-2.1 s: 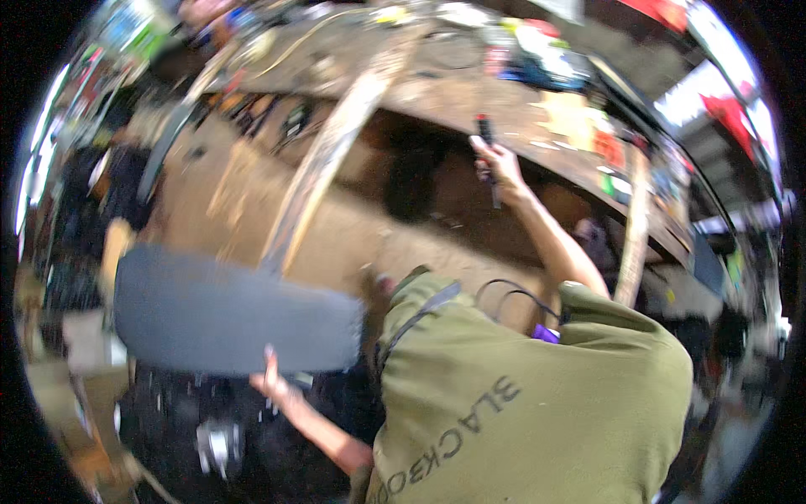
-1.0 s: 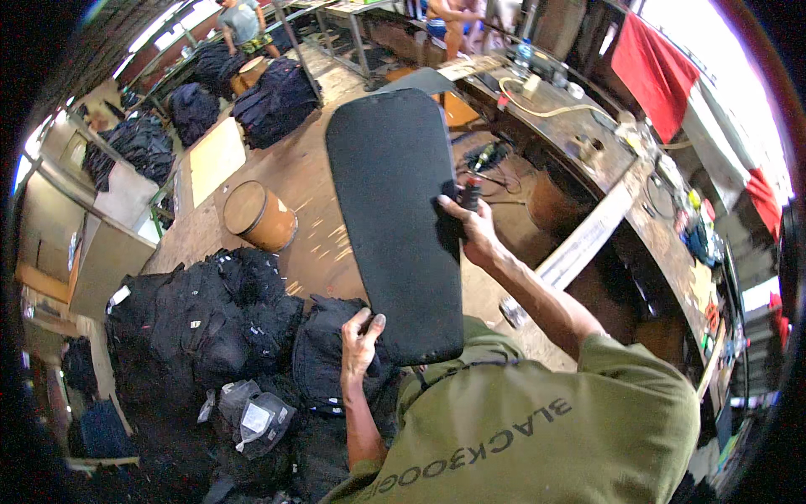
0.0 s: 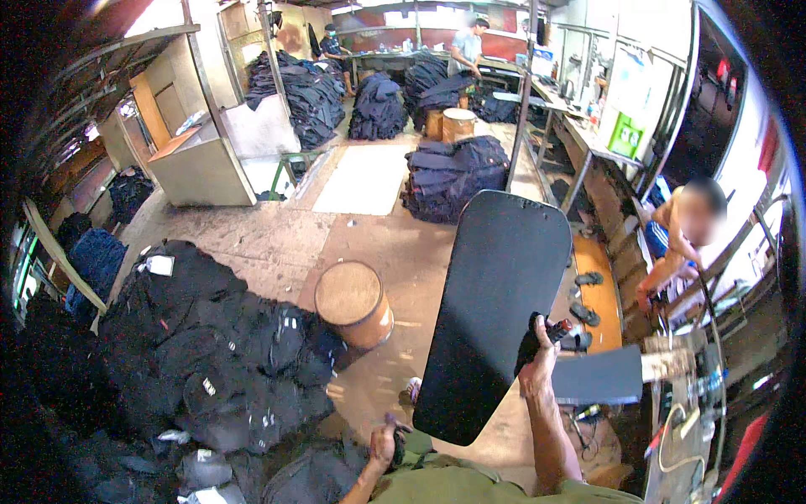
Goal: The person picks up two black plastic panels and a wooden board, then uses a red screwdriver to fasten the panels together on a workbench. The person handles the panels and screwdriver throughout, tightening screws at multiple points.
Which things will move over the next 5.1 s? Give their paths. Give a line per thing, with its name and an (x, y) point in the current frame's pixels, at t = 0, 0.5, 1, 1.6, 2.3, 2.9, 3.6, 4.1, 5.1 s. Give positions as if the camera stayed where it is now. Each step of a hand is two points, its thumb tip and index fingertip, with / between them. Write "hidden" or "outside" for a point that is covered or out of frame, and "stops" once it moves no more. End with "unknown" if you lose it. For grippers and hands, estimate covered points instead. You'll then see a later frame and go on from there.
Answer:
black tapered panel with rounded end: (494, 312) (485, 178) (440, 125) (367, 101) (321, 99) (318, 84) (328, 77) (329, 67) (365, 56)
red and black screwdriver: (557, 331) (529, 184) (470, 123) (392, 93) (351, 108) (345, 94) (352, 82) (352, 71) (369, 54)
small flat dark blue pad: (398, 446) (407, 309) (390, 192) (344, 119) (314, 102) (314, 89) (315, 80) (319, 70) (329, 67)
left hand: (390, 411)/(405, 425) (409, 284)/(400, 309) (382, 178)/(388, 188) (342, 108)/(342, 111) (308, 95)/(311, 100) (313, 85)/(311, 86) (315, 76)/(315, 78) (316, 65)/(314, 68) (329, 64)/(332, 66)
right hand: (541, 317)/(542, 319) (516, 176)/(511, 174) (461, 120)/(462, 123) (385, 93)/(386, 94) (346, 110)/(348, 112) (341, 96)/(344, 95) (348, 83)/(350, 84) (349, 71)/(350, 72) (367, 55)/(369, 55)

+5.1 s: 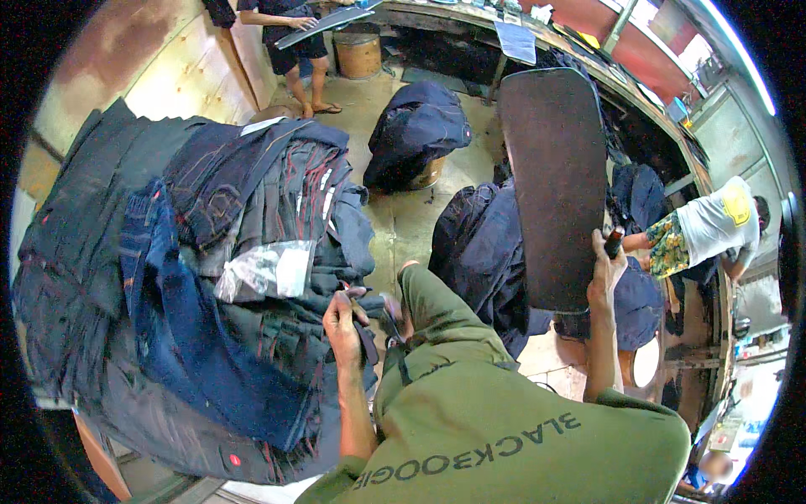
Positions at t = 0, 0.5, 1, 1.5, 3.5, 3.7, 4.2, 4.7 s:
black tapered panel with rounded end: (557, 189) (552, 138) (551, 123) (510, 103) (497, 258) (485, 338) outside outside
red and black screwdriver: (612, 244) (587, 174) (582, 165) (533, 139) (384, 308) (341, 334) (366, 483) outside
small flat dark blue pad: (366, 344) (383, 162) (419, 86) (471, 77) (556, 190) (578, 292) (556, 474) outside
left hand: (340, 291)/(363, 291) (383, 124)/(390, 132) (437, 69)/(438, 74) (498, 80)/(496, 84) (576, 213)/(573, 212) (595, 341)/(598, 339) outside outside
right hand: (597, 232)/(599, 232) (576, 164)/(580, 168) (571, 153)/(574, 163) (525, 132)/(529, 140) (406, 286)/(393, 300) (368, 331)/(351, 336) (388, 490)/(378, 485) outside

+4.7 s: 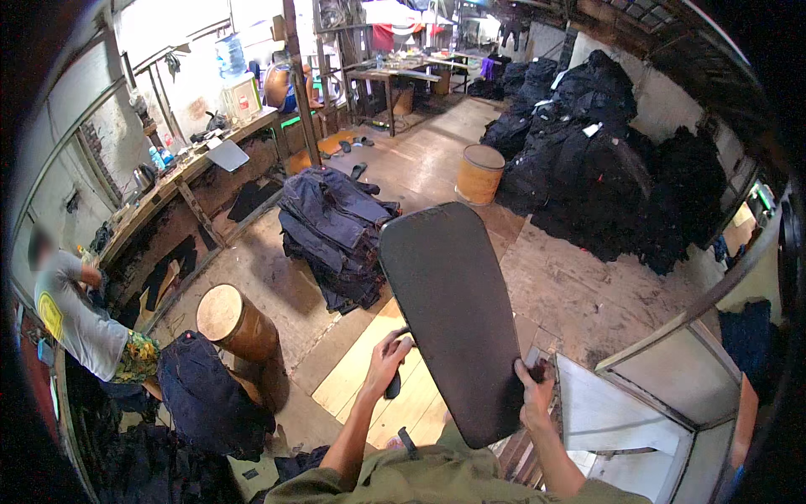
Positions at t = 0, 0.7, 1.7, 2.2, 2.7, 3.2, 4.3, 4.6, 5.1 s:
black tapered panel with rounded end: (456, 318) (427, 166) (406, 106) (390, 85) (381, 75) (375, 71) (364, 72) stops
red and black screwdriver: (536, 373) (521, 180) (485, 113) (446, 86) (429, 66) (415, 65) (408, 62) stops
small flat dark blue pad: (392, 384) (426, 192) (413, 116) (398, 92) (387, 80) (382, 73) (364, 71) stops
left hand: (409, 339)/(413, 334) (410, 169)/(415, 176) (398, 107)/(400, 110) (387, 85)/(387, 89) (377, 74)/(376, 77) (373, 67)/(372, 72) (359, 66)/(357, 71) stops
right hand: (519, 362)/(524, 362) (515, 173)/(516, 178) (489, 110)/(490, 111) (450, 83)/(447, 86) (430, 65)/(430, 67) (415, 64)/(415, 66) (409, 61)/(409, 62) stops

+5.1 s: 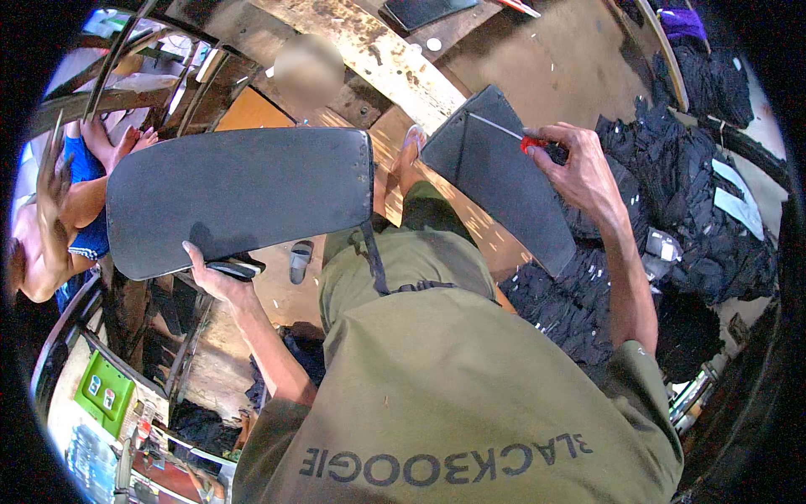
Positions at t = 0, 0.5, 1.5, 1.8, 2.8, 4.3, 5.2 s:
black tapered panel with rounded end: (237, 194) (201, 214) (165, 260) (165, 268) (159, 263) (187, 226) (189, 234)
red and black screwdriver: (528, 142) (531, 121) (515, 92) (516, 92) (519, 94) hidden hidden
small flat dark blue pad: (233, 270) (252, 282) (232, 278) (231, 284) (231, 283) (226, 276) (231, 280)
left hand: (188, 242)/(198, 230) (196, 261)/(206, 252) (182, 282)/(197, 272) (184, 289)/(197, 280) (177, 287)/(194, 278) (176, 275)/(187, 255) (179, 277)/(191, 256)
right hand: (536, 150)/(532, 133) (541, 122)/(532, 121) (527, 100)/(525, 81) (524, 96)/(523, 76) (526, 96)/(529, 75) (491, 111)/(510, 91) (505, 102)/(519, 83)

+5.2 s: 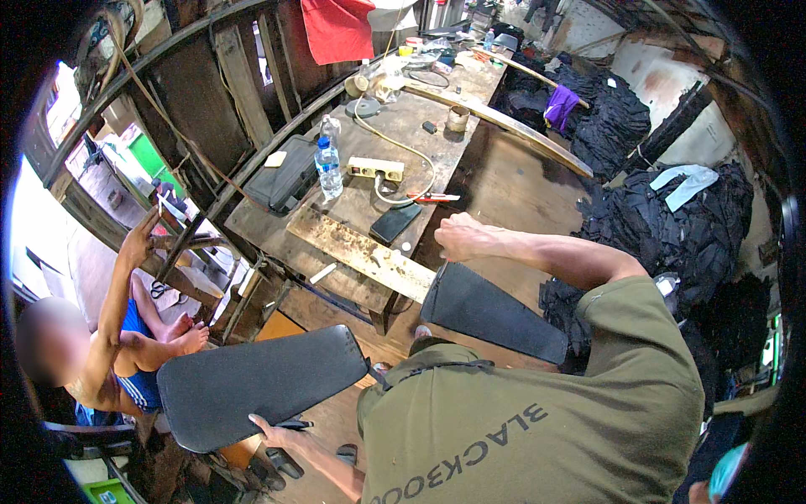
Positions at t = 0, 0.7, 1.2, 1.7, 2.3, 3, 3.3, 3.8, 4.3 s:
black tapered panel with rounded end: (258, 384) (270, 386) (273, 382) (274, 385) (272, 375) (288, 363) (308, 339) (340, 319) (392, 312)
red and black screwdriver: hidden (456, 258) (457, 258) (480, 261) (442, 275) (446, 280) (410, 296) (398, 318) (475, 312)
small flat dark blue pad: (293, 426) (299, 426) (301, 424) (305, 426) (302, 418) (315, 413) (329, 397) (370, 387) (405, 398)
left hand: (248, 412)/(257, 406) (257, 413)/(254, 408) (258, 410)/(259, 403) (260, 412)/(262, 407) (258, 405)/(261, 397) (272, 394)/(272, 391) (291, 369)/(287, 366) (345, 351)/(341, 349) (391, 352)/(377, 347)
right hand: (450, 257)/(453, 242) (460, 259)/(458, 243) (457, 263)/(462, 249) (490, 262)/(481, 251) (437, 277)/(445, 273) (447, 279)/(446, 274) (398, 307)/(397, 298) (391, 322)/(388, 310) (460, 321)/(460, 310)

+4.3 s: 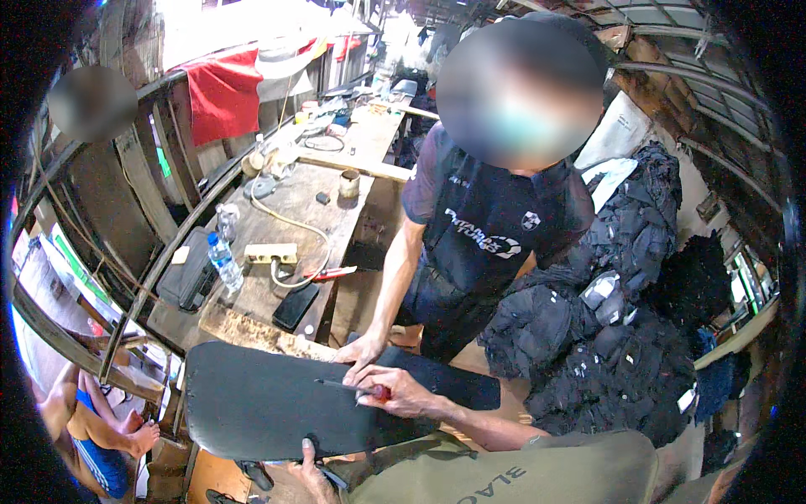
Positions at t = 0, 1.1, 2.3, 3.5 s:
black tapered panel with rounded end: (296, 403) (342, 470) outside outside
red and black screwdriver: (375, 392) (345, 463) (538, 389) (527, 374)
small flat dark blue pad: (332, 479) outside outside outside
left hand: (306, 439)/(294, 435) (352, 496)/(332, 494) outside outside
right hand: (361, 403)/(359, 392) (352, 487)/(346, 477) (540, 394)/(535, 383) (527, 373)/(529, 375)

